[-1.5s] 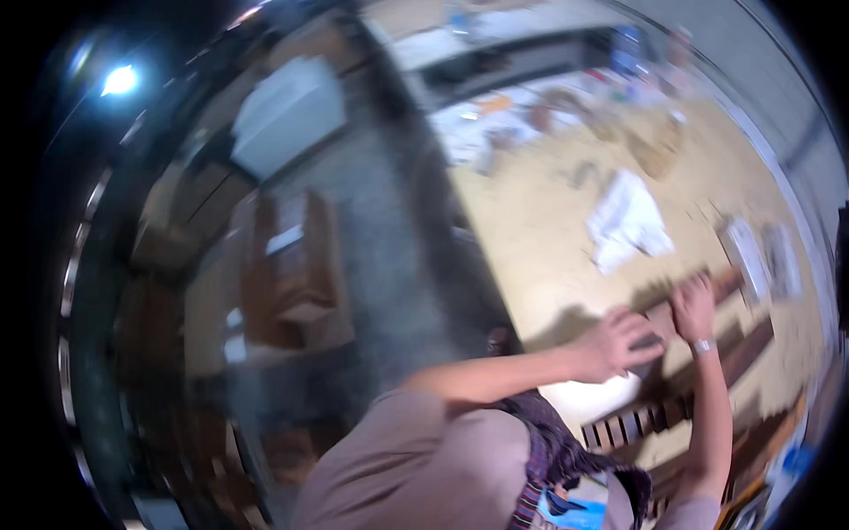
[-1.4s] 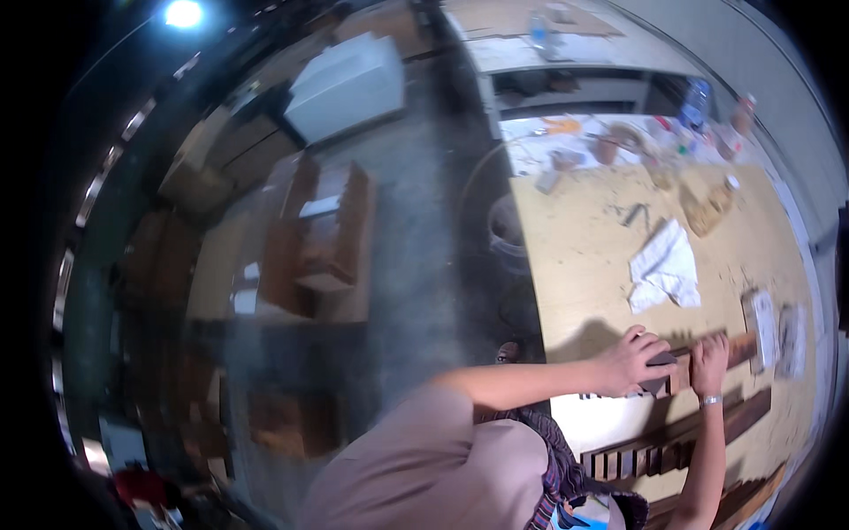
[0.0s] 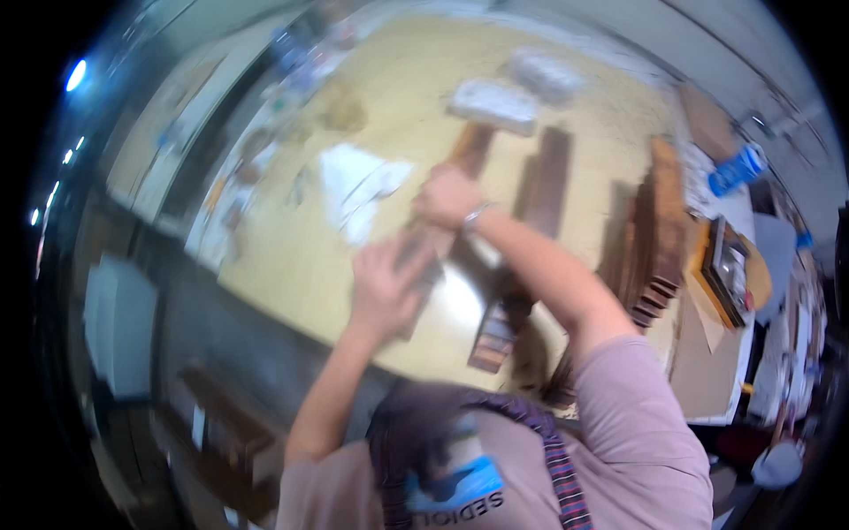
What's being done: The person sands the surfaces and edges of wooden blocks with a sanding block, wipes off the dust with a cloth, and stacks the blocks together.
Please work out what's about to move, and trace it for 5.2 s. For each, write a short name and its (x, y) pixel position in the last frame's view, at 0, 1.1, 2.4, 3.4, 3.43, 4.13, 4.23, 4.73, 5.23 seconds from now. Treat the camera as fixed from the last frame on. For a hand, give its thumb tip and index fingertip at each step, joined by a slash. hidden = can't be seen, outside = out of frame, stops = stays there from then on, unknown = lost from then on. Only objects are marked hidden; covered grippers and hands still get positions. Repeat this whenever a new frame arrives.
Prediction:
dark sanding pad: (418, 262) hidden (351, 286) (338, 283) (338, 283) (338, 283) (340, 281) stops
stepped stack of wooden slats: (440, 219) (413, 176) (421, 232) (424, 234) (424, 234) (423, 235) (425, 235) (423, 236) (418, 241)
left hand: (404, 295)/(406, 254) (351, 301)/(340, 261) (361, 312)/(355, 275) (411, 337)/(383, 303) (411, 337)/(383, 303) (375, 320)/(345, 286) (360, 308)/(335, 272) (353, 299)/(342, 266) (351, 299)/(341, 267)
right hand: (413, 208)/(427, 212) (353, 207)/(378, 200) (405, 200)/(422, 204) (409, 197)/(427, 199) (409, 197)/(426, 199) (398, 207)/(416, 205) (397, 213)/(419, 212) (428, 266)/(392, 266) (400, 263)/(378, 243)

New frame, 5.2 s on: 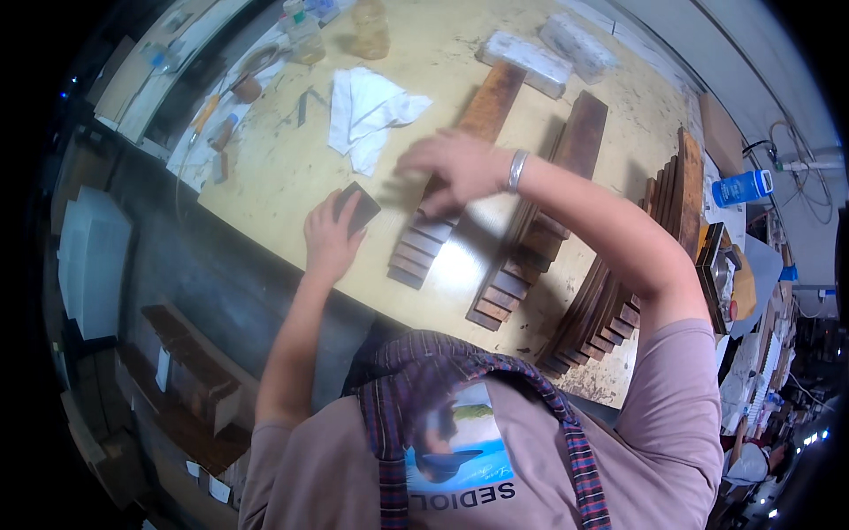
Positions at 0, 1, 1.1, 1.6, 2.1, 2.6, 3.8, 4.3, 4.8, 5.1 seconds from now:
dark sanding pad: (354, 209) (426, 259) (398, 252) (414, 267) (358, 257) (381, 276) (365, 287) (339, 240) stops
left hand: (358, 232)/(355, 194) (404, 283)/(427, 255) (386, 279)/(404, 250) (392, 290)/(414, 267) (364, 287)/(378, 258) (370, 296)/(387, 275) (361, 312)/(372, 292) (427, 288)/(392, 247) (419, 280)/(394, 250) (416, 283)/(392, 247)
right hand: (428, 195)/(407, 171) (434, 136)/(455, 147) stops

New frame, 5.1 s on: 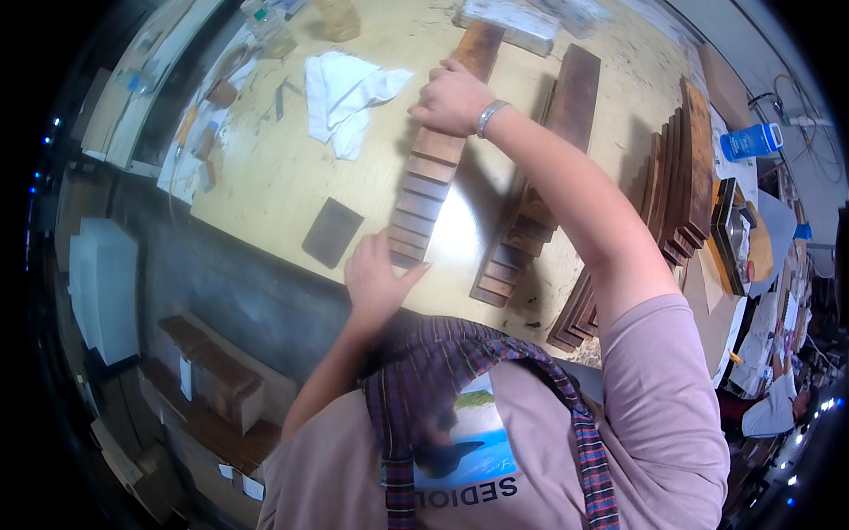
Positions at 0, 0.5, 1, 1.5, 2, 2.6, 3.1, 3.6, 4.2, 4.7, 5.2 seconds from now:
small grey sanding block: (207, 174) (207, 174) (203, 178) (214, 166) (390, 166) (442, 172) (381, 162) (451, 211) (404, 184) (434, 202) (442, 204)
left hand: (415, 265)/(386, 230) (293, 173)/(289, 164) (205, 171)/(201, 173) (231, 170)/(218, 168) (391, 187)/(381, 160) (422, 187)/(414, 164) (391, 180)/(376, 164) (436, 220)/(428, 200) (411, 207)/(401, 186) (432, 219)/(431, 195) (432, 217)/(427, 195)
right hand: (417, 110)/(440, 117) (422, 114)/(445, 121) (433, 123)/(451, 129) (421, 118)/(446, 124) (413, 101)/(437, 110) (417, 99)/(438, 108) stops

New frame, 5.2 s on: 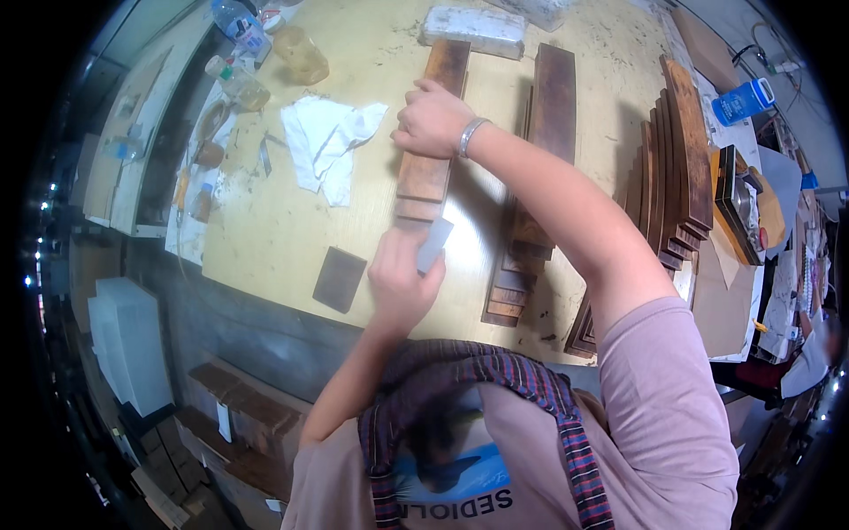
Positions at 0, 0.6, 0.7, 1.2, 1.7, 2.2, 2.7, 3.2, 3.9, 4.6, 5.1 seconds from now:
small grey sanding block: (434, 245) (416, 247) (379, 246) (428, 243) (387, 244) (412, 269) (413, 281) (390, 296) (442, 304) (456, 319) (389, 312)
left hand: (430, 253)/(420, 234) (400, 262)/(399, 242) (383, 258)/(384, 241) (396, 260)/(400, 232) (389, 259)/(387, 234) (395, 281)/(394, 259) (392, 290)/(387, 270) (401, 301)/(384, 286) (440, 301)/(426, 295) (450, 322)/(437, 306) (389, 314)/(395, 299)

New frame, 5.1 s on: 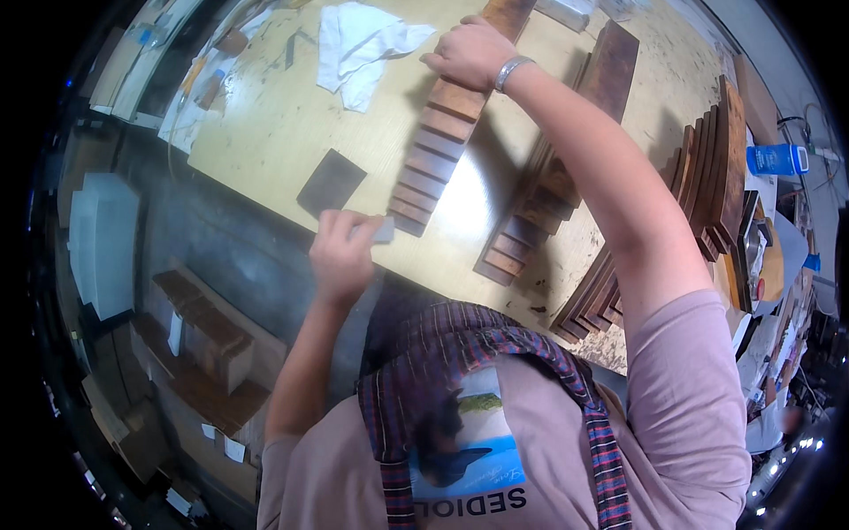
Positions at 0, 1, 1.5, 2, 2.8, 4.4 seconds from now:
small grey sanding block: (378, 231) (245, 152) (231, 144) stops
white cloth: (363, 49) (363, 49) (375, 50) (426, 91) (400, 207) (353, 181)
stepped stack of wooden slats: (456, 105) (459, 103) (475, 104) (471, 101) (455, 103) (456, 103)
left hand: (375, 238)/(386, 222) (256, 164)/(243, 149) (372, 53)/(365, 18) (418, 129)/(439, 106) (391, 219)/(396, 204) (369, 209)/(379, 193)
right hand: (428, 58)/(457, 67) (428, 62)/(458, 71) (441, 69)/(467, 84) (437, 70)/(463, 81) (426, 66)/(451, 78) (427, 64)/(454, 77)

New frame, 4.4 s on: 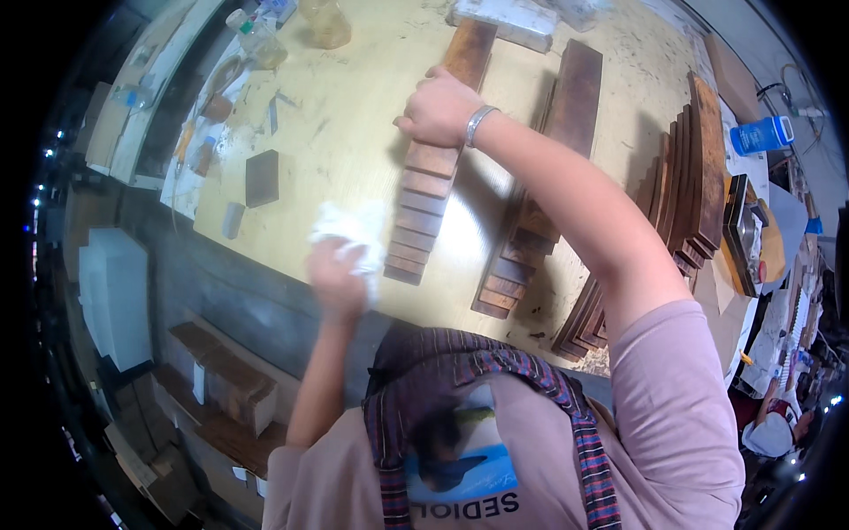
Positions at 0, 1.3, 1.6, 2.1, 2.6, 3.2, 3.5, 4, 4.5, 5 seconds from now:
white cloth: (350, 241) (342, 251) (409, 183) (340, 193) (404, 223) (405, 231) (340, 255) (411, 230) (382, 256) (356, 265)
left hand: (369, 265)/(376, 249) (351, 260)/(355, 236) (383, 212)/(404, 182) (362, 214)/(369, 184) (402, 251)/(414, 238) (405, 252)/(408, 239) (353, 246)/(351, 235) (393, 250)/(401, 235) (376, 272)/(383, 260) (366, 282)/(373, 266)

